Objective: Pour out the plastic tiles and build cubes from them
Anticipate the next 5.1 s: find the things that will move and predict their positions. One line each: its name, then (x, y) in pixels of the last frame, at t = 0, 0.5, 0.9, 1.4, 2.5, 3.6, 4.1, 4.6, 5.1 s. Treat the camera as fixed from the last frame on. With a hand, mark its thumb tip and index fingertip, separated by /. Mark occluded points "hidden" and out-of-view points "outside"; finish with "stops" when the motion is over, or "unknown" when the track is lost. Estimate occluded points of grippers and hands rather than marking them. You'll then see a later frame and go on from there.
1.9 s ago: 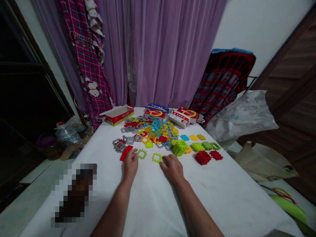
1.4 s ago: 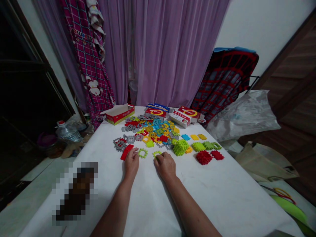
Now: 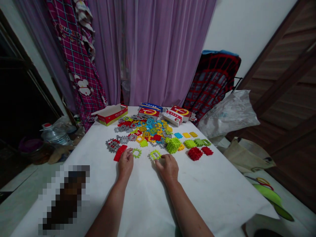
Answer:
lime green square frame tile: (155, 155) (188, 143) (189, 142) (190, 143) (190, 143) (190, 143) hidden hidden hidden
solid lime green square tile: (144, 144) (144, 144) (144, 144) (144, 144) (147, 143) (181, 161) (196, 142) (191, 143) (191, 143)
left hand: (131, 154)/(132, 149) (131, 154)/(133, 150) (131, 154)/(133, 150) (132, 154)/(133, 150) (146, 147)/(146, 148) (179, 157)/(175, 157) (176, 162)/(172, 161) (176, 163)/(172, 161) (166, 157)/(163, 156)
right hand: (157, 159)/(161, 158) (179, 144)/(183, 145) (178, 143)/(181, 144) (161, 153)/(161, 157) (156, 151)/(155, 151) (184, 166)/(184, 160) (197, 143)/(200, 143) (206, 150)/(204, 150) (177, 161)/(174, 164)

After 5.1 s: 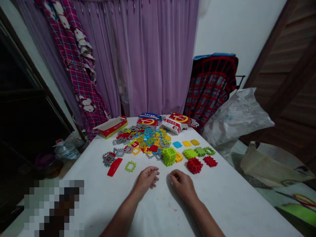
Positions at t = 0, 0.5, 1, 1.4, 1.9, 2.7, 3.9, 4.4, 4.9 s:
yellow lattice square tile: hidden hidden (140, 141) (141, 147) (150, 163) stops
yellow lattice square tile: hidden hidden hidden hidden hidden hidden (141, 139) (137, 142) (142, 157)
left hand: (158, 171)/(158, 169) (130, 146)/(131, 144) (143, 150)/(143, 146) (139, 146)/(140, 148) (147, 161)/(147, 164) (148, 170)/(148, 163) (139, 143)/(139, 144) (134, 143)/(135, 145) (139, 156)/(139, 159)
right hand: (172, 175)/(170, 178) (158, 171)/(157, 174) (158, 167)/(157, 171) (158, 167)/(157, 170) (158, 170)/(156, 173) stops

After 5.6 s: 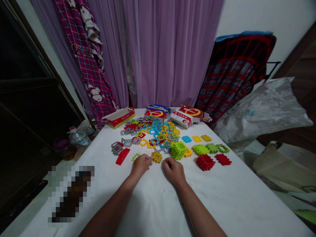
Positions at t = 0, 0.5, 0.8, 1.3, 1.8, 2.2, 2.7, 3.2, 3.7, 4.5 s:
yellow lattice square tile: (157, 157) (157, 157) (156, 155) (156, 156) (147, 152) stops
left hand: (152, 157)/(151, 162) (155, 164)/(156, 153) (154, 162)/(153, 152) (154, 162)/(154, 153) (145, 158)/(143, 152) (147, 159)/(145, 149) (144, 130)/(147, 129) (147, 128)/(148, 128) (136, 145)/(136, 143) (132, 153)/(136, 149)

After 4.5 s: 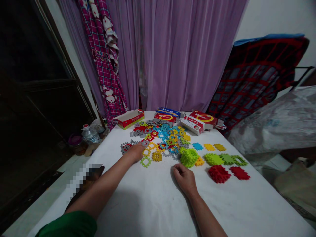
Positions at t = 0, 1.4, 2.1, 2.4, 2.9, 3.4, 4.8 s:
left hand: (141, 155)/(144, 152) (154, 161)/(154, 154) (154, 157)/(153, 152) (161, 146)/(162, 146) (169, 145)/(169, 143) (168, 140)/(169, 138) (155, 136)/(155, 133)

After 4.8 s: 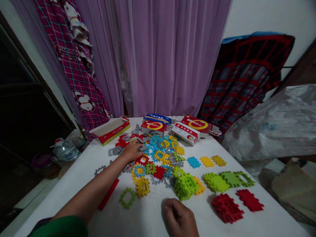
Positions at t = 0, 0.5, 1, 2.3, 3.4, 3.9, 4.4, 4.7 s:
gray square frame tile: (169, 182) (169, 182) (169, 182) (169, 182) (162, 197) (164, 190) stops
left hand: (143, 152)/(143, 147) (138, 135)/(135, 129) (139, 142)/(141, 142) (126, 158)/(126, 161) (146, 189)/(146, 192) (115, 181)/(118, 183) (121, 175)/(118, 172) (115, 170)/(116, 171)

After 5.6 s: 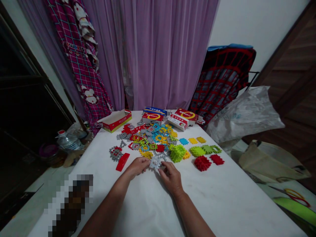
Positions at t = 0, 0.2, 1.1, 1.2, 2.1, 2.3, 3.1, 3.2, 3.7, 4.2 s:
gray patterned square tile: (155, 163) (155, 163) (156, 165) (155, 165) (163, 159) (163, 160) (162, 160) (162, 159) stops
gray patterned square tile: hidden hidden hidden hidden (135, 147) (135, 147) (135, 147) (136, 147) (135, 149) (155, 163)
left hand: (153, 160)/(150, 165) (153, 160)/(151, 165) (153, 160)/(156, 160) (153, 159)/(156, 159) (136, 151)/(137, 152) (136, 152)/(138, 153) (135, 150)/(134, 146) (137, 150)/(136, 147) (135, 146)/(136, 148) (153, 160)/(153, 158)
right hand: (160, 169)/(160, 163) (160, 169)/(160, 163) (162, 171)/(161, 161) (161, 172)/(160, 163) (163, 164)/(167, 164) (163, 165)/(167, 165) (166, 165)/(167, 166) (166, 165)/(167, 166) (167, 165)/(166, 165) (163, 168)/(162, 159)

